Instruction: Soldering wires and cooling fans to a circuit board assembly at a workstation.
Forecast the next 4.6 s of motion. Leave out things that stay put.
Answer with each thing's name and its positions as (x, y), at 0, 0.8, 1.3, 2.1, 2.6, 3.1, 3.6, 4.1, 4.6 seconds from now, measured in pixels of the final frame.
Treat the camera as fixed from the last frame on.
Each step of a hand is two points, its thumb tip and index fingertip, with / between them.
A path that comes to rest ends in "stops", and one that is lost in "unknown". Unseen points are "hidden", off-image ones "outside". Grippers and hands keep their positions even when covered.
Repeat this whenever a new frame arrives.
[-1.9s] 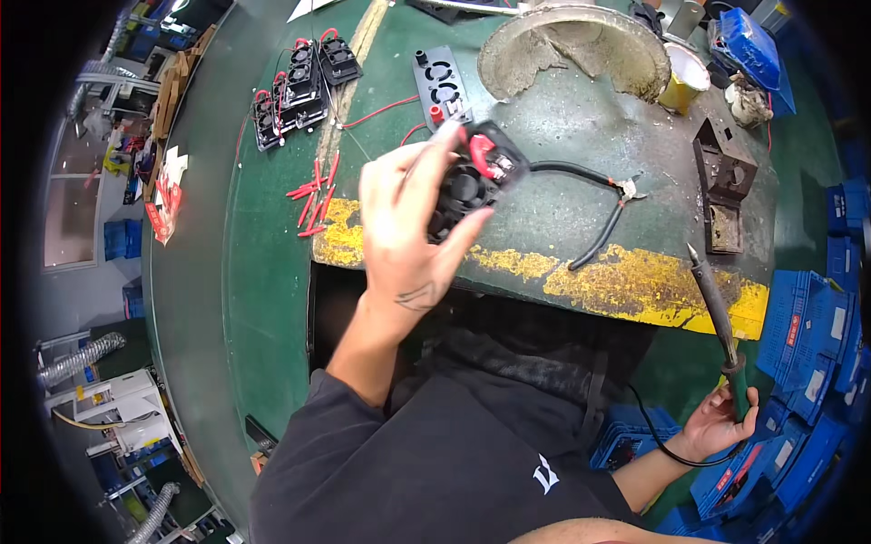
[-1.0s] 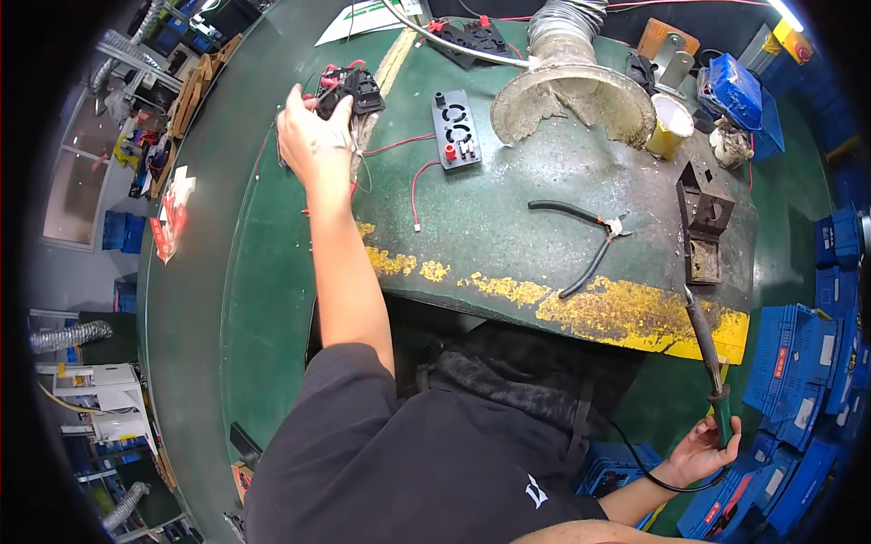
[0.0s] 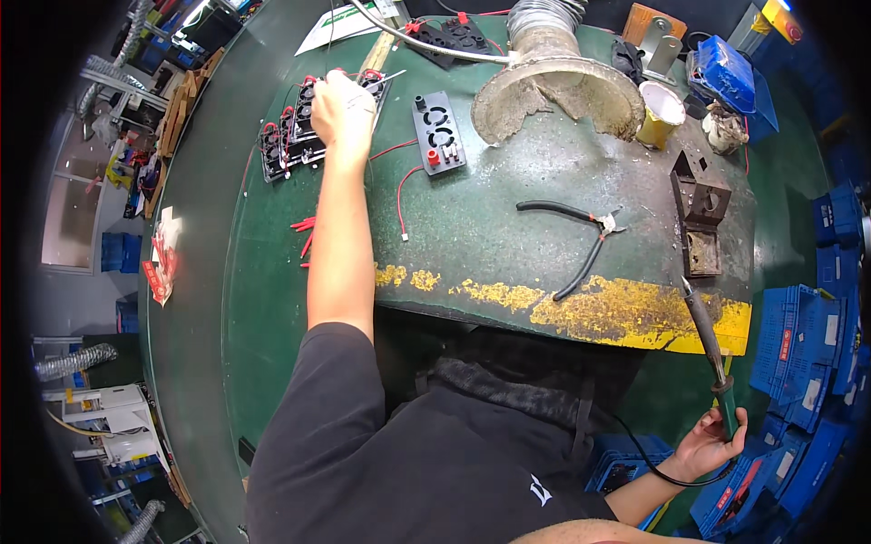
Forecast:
green-handled soldering iron: (716, 360) (719, 364) (721, 360) (751, 371) (746, 408) (760, 413) (771, 333) (768, 336) (786, 404)
black dual-fan panel: (438, 132) (439, 121) (426, 150) (516, 238) (532, 262) (565, 252) (560, 256) (572, 249) (575, 240)
long silver solder wire: (385, 79) (363, 200) (385, 212) (444, 124) (460, 143) (456, 143) (392, 236) (431, 198) (428, 213)
left hand: (352, 81)/(341, 78) (476, 167)/(428, 137) (375, 152)/(390, 154) (526, 191)/(511, 190) (585, 266)/(569, 240) (567, 227)/(570, 204) (510, 281)/(505, 259) (567, 264)/(568, 219) (565, 266)/(571, 215)
right hand: (745, 429)/(740, 405) (748, 426)/(742, 404) (748, 425)/(743, 402) (770, 464)/(772, 426) (746, 506)/(751, 466) (752, 511)/(751, 475) (794, 397)/(784, 371) (786, 407)/(780, 377) (780, 473)/(782, 445)

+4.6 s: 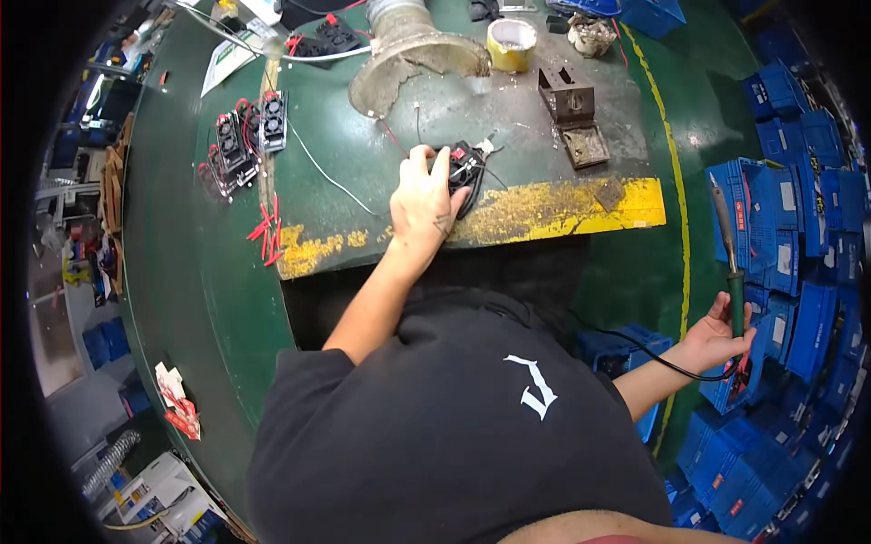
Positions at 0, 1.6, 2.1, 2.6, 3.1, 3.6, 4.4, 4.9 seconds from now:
green-handled soldering iron: (732, 261) (698, 231) (652, 218) (593, 222) (550, 214) (543, 208) stops
black dual-fan panel: (460, 169) (456, 173) (454, 162) (435, 163) stops
long silver solder wire: (340, 188) (341, 157) (347, 162) (327, 169) (323, 189) (322, 193) (342, 193) (345, 191)
left hand: (462, 192)/(449, 150) (447, 194)/(454, 147) (443, 181)/(450, 144) (413, 172)/(413, 176) (418, 189)/(410, 200) (417, 174)/(419, 182) (453, 182)/(442, 192) (457, 184)/(446, 192)
right hand: (752, 328)/(743, 300) (737, 309)/(720, 275) (721, 282)/(691, 249) (676, 263)/(644, 245) (623, 240)/(590, 227) (614, 237)/(587, 230) (613, 233)/(585, 223) (614, 230)/(587, 223)

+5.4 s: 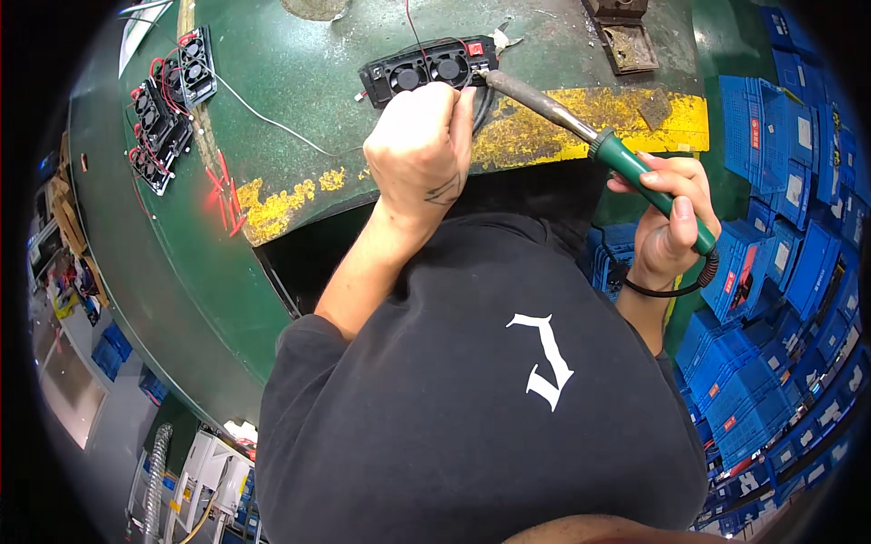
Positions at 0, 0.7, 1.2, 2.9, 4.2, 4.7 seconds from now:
left hand: (471, 96)/(455, 112) (472, 94)/(457, 108) (473, 94)/(459, 107) (471, 97)/(460, 104) (410, 105)/(409, 91) (407, 101)/(407, 90)

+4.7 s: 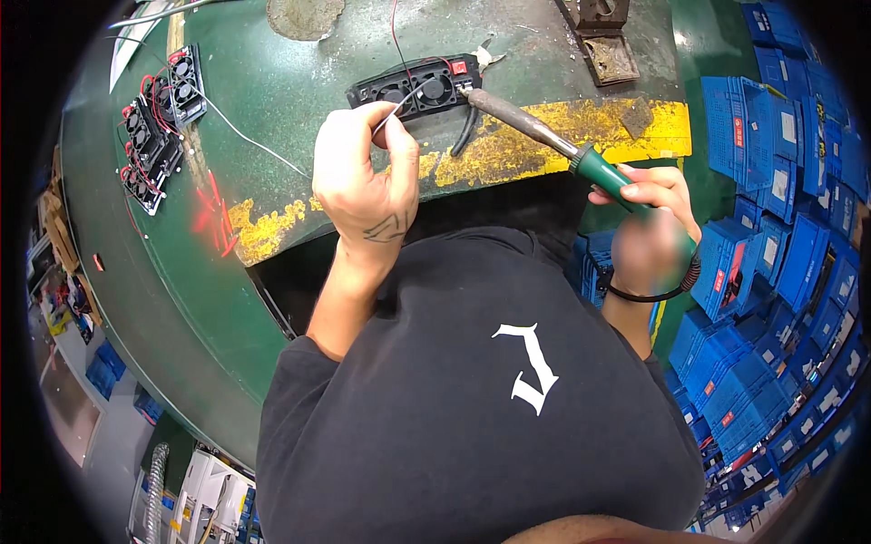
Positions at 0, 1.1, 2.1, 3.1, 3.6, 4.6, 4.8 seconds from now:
long silver solder wire: (283, 159) (301, 159) (303, 160) (303, 159) (303, 160) (275, 181) (273, 183)
left hand: (393, 121)/(393, 111) (447, 125)/(446, 117) (452, 124)/(450, 118) (451, 125)/(450, 119) (452, 125)/(450, 119) (399, 134)/(393, 127) (394, 131)/(387, 127)

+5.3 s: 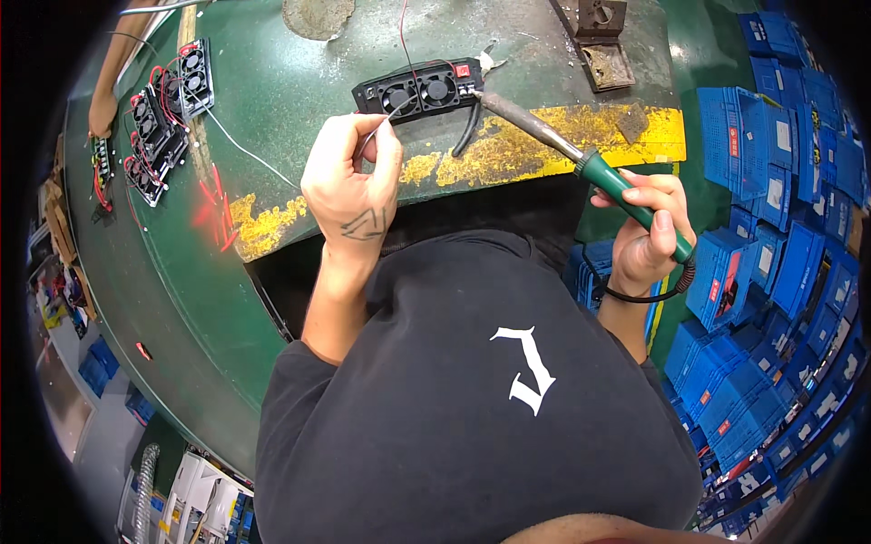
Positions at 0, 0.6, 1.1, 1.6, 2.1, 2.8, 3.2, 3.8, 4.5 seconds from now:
green-handled soldering iron: (580, 158) (601, 145) (620, 133) (626, 150) (582, 166) (574, 157) (569, 160) stops
long silver solder wire: (272, 166) (262, 193) (187, 202) (225, 207) stops
short red wire: hidden hidden hidden (223, 136) (443, 96) (458, 93) stops
left hand: (385, 129)/(379, 124) (393, 187)/(406, 169) (250, 161)/(247, 153) (225, 143)/(222, 144) (421, 108)/(428, 93) (447, 106)/(448, 93) stops
right hand: (667, 214)/(626, 190) (694, 208)/(658, 183) (704, 198)/(673, 176) (706, 210)/(674, 188) (669, 220)/(629, 199) (656, 206)/(619, 191) (637, 217)/(612, 197) (611, 238)/(599, 215) (631, 216)/(605, 204)

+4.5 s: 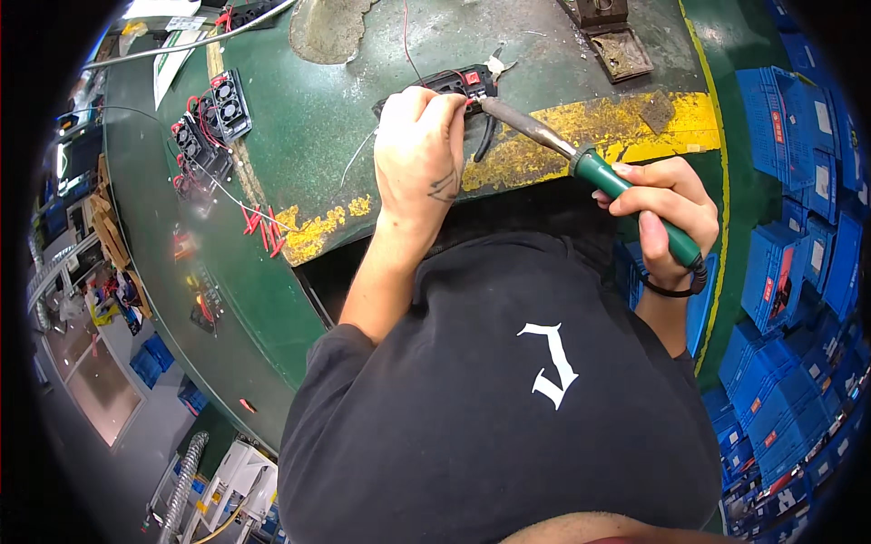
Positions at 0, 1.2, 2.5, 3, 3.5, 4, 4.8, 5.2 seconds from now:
green-handled soldering iron: (574, 155) (573, 158) (578, 156) (586, 163) (614, 166) (656, 170) (700, 158) (702, 89)
black dual-fan panel: (442, 86) (442, 86) (443, 84) (442, 86) (443, 86) (455, 78) (255, 82) (265, 81)
short red wire: (470, 102) (469, 103) (473, 99) (471, 99) (471, 101) (445, 73) (238, 57) hidden
left hand: (462, 110)/(460, 100) (460, 113)/(461, 101) (471, 108)/(467, 98) (468, 113)/(464, 104) (465, 109)/(461, 101) (415, 79)/(411, 66) (233, 52)/(228, 55) (187, 300)/(187, 300)
right hand: (645, 212)/(621, 200) (643, 214)/(620, 202) (648, 214)/(623, 204) (656, 223)/(633, 210) (684, 229)/(658, 215) (729, 249)/(701, 225) (762, 246)/(741, 221) (785, 178)/(762, 148)

